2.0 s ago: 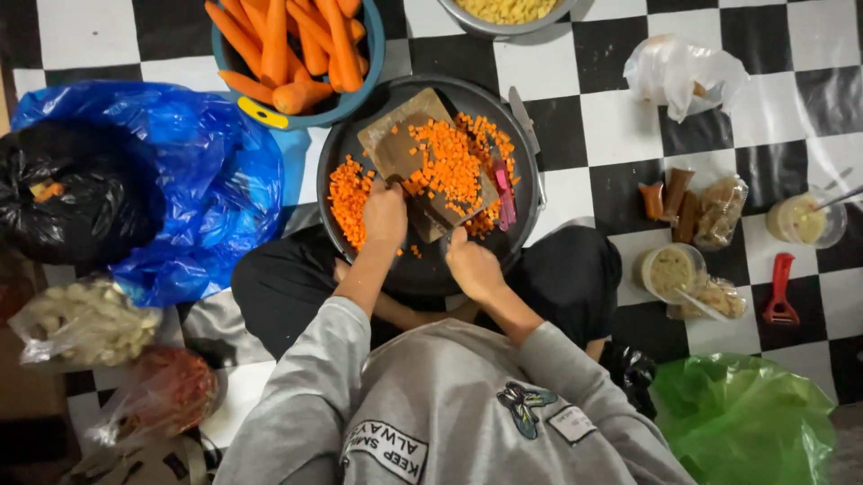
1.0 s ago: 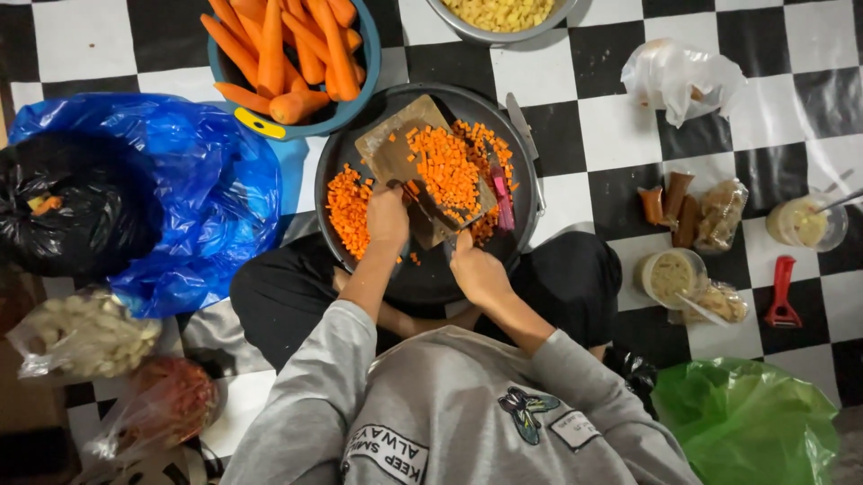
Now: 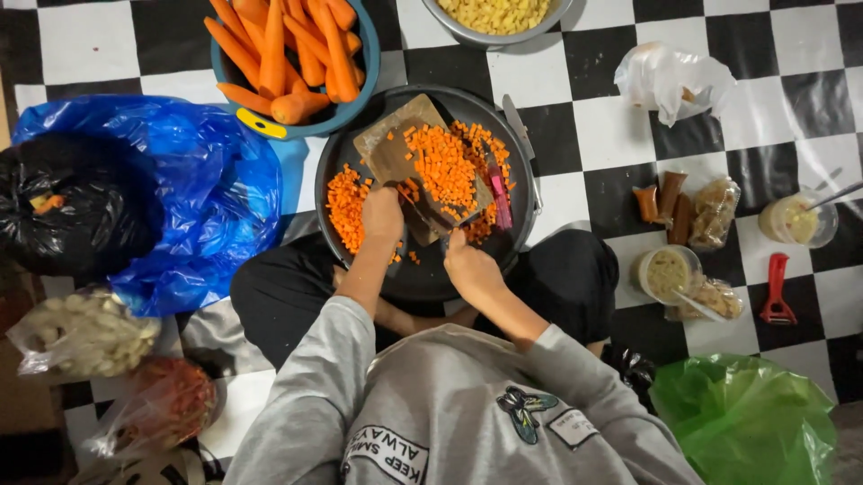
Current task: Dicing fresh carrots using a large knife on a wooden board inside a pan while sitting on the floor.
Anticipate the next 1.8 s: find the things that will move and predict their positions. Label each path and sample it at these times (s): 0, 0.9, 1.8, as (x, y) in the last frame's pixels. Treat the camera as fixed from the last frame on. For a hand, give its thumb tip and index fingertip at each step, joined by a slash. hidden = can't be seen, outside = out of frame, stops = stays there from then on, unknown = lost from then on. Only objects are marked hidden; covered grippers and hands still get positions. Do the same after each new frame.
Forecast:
large kitchen knife: (429, 218) (426, 215) (460, 256)
left hand: (389, 200)/(393, 203) (388, 197)/(392, 207) (409, 221)/(406, 204)
right hand: (453, 255)/(462, 238) (449, 252)/(458, 238) (489, 292)/(504, 270)

